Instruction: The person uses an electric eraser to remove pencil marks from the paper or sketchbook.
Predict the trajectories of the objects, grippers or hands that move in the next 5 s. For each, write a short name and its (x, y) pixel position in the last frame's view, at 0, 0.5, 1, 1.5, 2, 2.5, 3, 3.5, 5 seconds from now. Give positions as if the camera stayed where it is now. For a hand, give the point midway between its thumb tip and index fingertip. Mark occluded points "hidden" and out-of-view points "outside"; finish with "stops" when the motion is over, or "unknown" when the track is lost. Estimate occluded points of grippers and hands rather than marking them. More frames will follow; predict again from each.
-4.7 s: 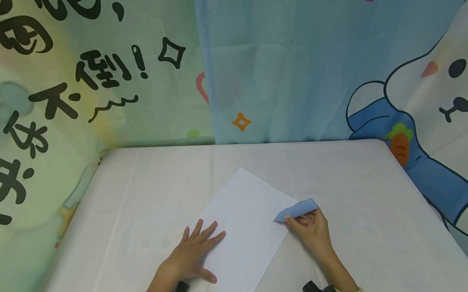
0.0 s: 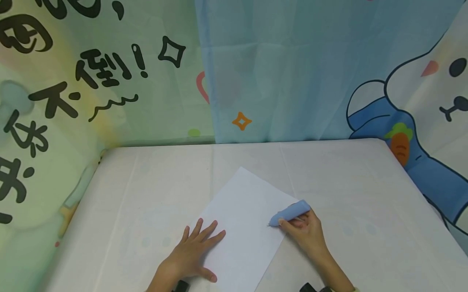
light blue electric eraser: (290, 213) (290, 212) (287, 213) (287, 214) (287, 213) (288, 213) (287, 213) (295, 210) (302, 208)
right hand: (297, 212) (296, 212) (294, 213) (293, 214) (294, 213) (295, 212) (294, 213) (301, 210) (308, 208)

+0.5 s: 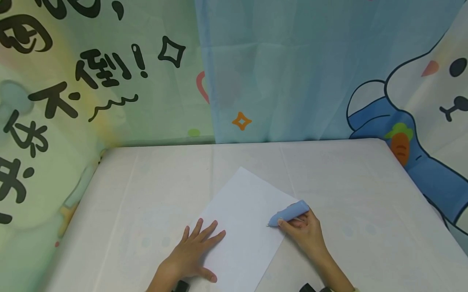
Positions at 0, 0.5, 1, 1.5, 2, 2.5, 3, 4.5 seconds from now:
light blue electric eraser: (290, 213) (287, 213) (287, 214) (287, 213) (288, 213) (287, 213) (295, 210) (302, 208)
right hand: (296, 212) (294, 213) (293, 214) (294, 213) (295, 212) (294, 213) (301, 210) (308, 208)

